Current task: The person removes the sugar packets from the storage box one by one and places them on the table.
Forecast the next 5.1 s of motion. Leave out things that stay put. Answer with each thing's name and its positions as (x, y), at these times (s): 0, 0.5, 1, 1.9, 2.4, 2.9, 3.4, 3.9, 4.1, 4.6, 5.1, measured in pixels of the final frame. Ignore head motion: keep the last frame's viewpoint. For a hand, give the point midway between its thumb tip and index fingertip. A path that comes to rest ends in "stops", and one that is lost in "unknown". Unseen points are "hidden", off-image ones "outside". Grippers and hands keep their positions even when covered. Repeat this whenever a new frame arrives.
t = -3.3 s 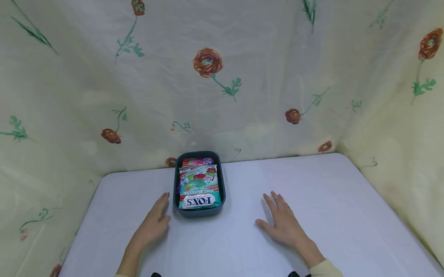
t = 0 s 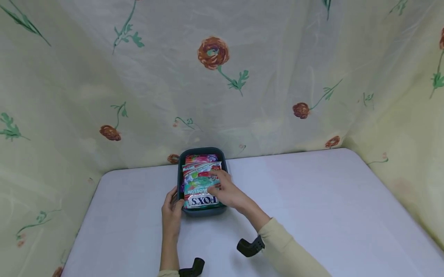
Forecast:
teal Fox's Mint Blossom candy packet: (202, 185) (201, 185) (201, 185) (202, 188) (205, 186) (208, 186) (219, 184) (228, 180) (232, 180) (240, 178) (246, 176)
right hand: (218, 176) (219, 180) (220, 182) (223, 185) (229, 180) (232, 179) (243, 174) (250, 170) (252, 169) (262, 168) (269, 166)

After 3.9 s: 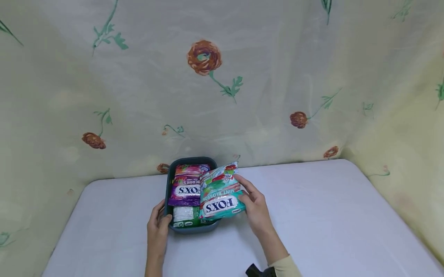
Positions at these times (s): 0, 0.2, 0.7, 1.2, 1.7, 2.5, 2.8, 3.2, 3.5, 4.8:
teal Fox's Mint Blossom candy packet: (221, 192) (224, 191) (234, 189) (240, 188) stops
right hand: (244, 181) (247, 180) (257, 179) (264, 178) (267, 177) (265, 179) stops

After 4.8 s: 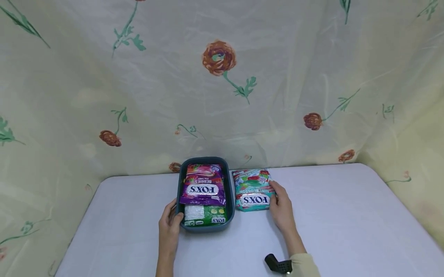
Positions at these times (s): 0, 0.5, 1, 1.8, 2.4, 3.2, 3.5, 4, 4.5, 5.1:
right hand: (277, 185) (277, 185) (281, 183) (276, 177) (245, 181) (231, 180) (227, 182) (220, 185) (221, 184) (220, 180)

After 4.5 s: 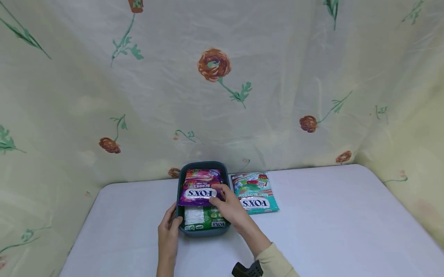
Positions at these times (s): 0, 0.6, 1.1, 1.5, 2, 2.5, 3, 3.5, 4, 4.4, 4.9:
purple Fox's Berries candy packet: (201, 189) (196, 188) (198, 187) (199, 190) (217, 195) (232, 200) (242, 194) (255, 189) (273, 186) (281, 183) (285, 183)
right hand: (220, 188) (219, 184) (222, 178) (221, 177) (236, 182) (251, 186) (263, 181) (275, 177) (292, 174) (299, 173) (303, 173)

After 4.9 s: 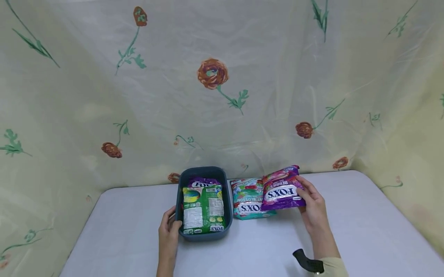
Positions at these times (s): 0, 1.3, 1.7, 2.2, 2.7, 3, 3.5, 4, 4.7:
purple Fox's Berries candy packet: (282, 189) (289, 192) (291, 195) stops
right hand: (300, 178) (309, 180) (312, 185) (312, 189) (311, 189) (310, 190) (309, 189) (294, 185) (274, 186)

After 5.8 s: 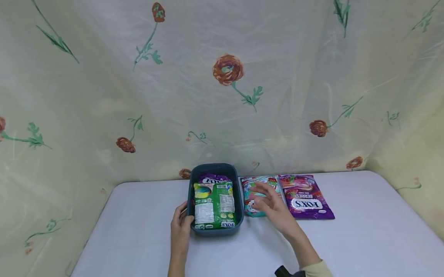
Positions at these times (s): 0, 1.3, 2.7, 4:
right hand: (261, 187) (230, 188) (227, 190) (238, 185)

